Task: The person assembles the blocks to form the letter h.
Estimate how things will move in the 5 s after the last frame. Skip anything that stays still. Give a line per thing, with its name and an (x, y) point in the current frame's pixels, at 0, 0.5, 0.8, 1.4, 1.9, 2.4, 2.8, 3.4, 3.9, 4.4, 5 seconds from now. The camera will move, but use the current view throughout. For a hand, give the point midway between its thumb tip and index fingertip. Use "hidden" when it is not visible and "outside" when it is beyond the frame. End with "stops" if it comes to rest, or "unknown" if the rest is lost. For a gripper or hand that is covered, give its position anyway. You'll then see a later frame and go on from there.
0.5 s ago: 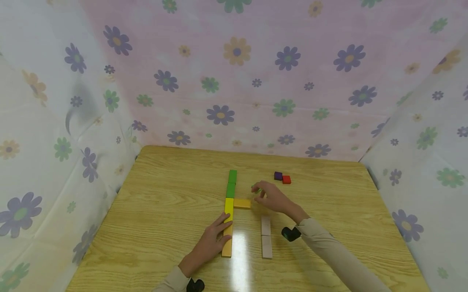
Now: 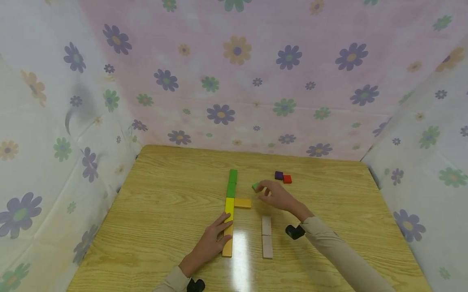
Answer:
red square block: (287, 178) (287, 178) (287, 178) (287, 178) (287, 178) (288, 178) (286, 180) (287, 181) (280, 185) (275, 191) (268, 197)
right hand: (262, 195) (271, 191) (277, 189) (287, 184) (294, 180) (291, 181) (291, 183) (291, 183) (284, 188) (278, 194) (271, 199)

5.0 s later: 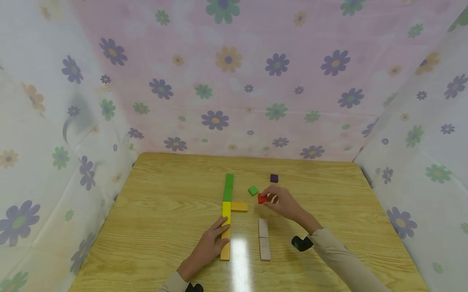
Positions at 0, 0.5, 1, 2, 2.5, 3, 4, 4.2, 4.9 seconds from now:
red square block: (263, 199) (257, 203) (251, 206) stops
right hand: (267, 201) (261, 205) (255, 208) (253, 210) (256, 210) (256, 210) (256, 201) (257, 196) (258, 188)

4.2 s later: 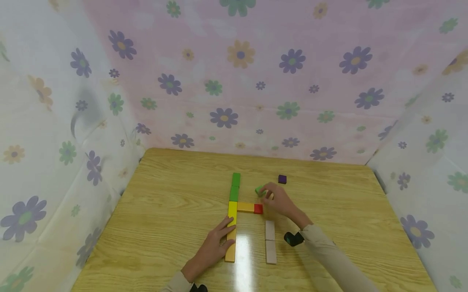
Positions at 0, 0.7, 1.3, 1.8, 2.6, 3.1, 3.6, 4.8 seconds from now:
green square block: (260, 191) (260, 191) (260, 190) (261, 191) (271, 193) (275, 196) (273, 201) (268, 209)
right hand: (264, 198) (266, 189) (263, 191) (262, 192) (273, 196) (278, 198) (276, 204) (270, 212)

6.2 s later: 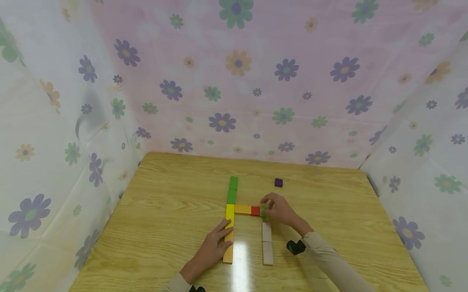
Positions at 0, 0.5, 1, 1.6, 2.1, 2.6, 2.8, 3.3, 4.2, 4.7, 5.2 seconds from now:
purple square block: (279, 182) (279, 182) (279, 182) (279, 182) (279, 182) (279, 182) (278, 182) (278, 182) (279, 187) (275, 191) (274, 198)
right hand: (266, 208) (269, 201) (271, 196) (274, 194) (277, 195) (280, 192) (282, 188) (282, 183) (283, 188) (279, 192) (277, 200)

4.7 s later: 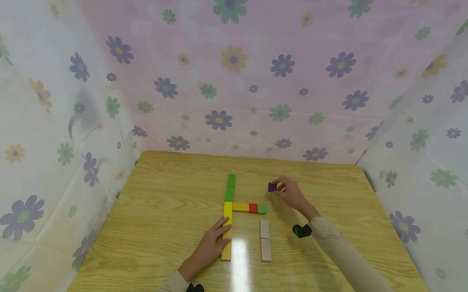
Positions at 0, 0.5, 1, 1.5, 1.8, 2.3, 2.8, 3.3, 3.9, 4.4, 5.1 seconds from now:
purple square block: (272, 187) (271, 195) (271, 201) (271, 206) (270, 208) (268, 212) (268, 214) (267, 215) (266, 216) stops
right hand: (277, 189) (275, 197) (275, 204) (275, 208) (274, 211) (272, 215) (272, 218) (271, 218) (270, 219) (269, 221) (267, 231)

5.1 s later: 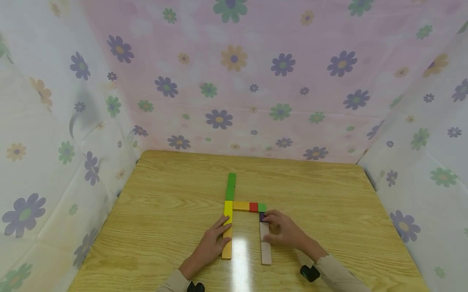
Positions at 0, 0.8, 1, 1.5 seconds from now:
right hand: (267, 230) (269, 242) stops

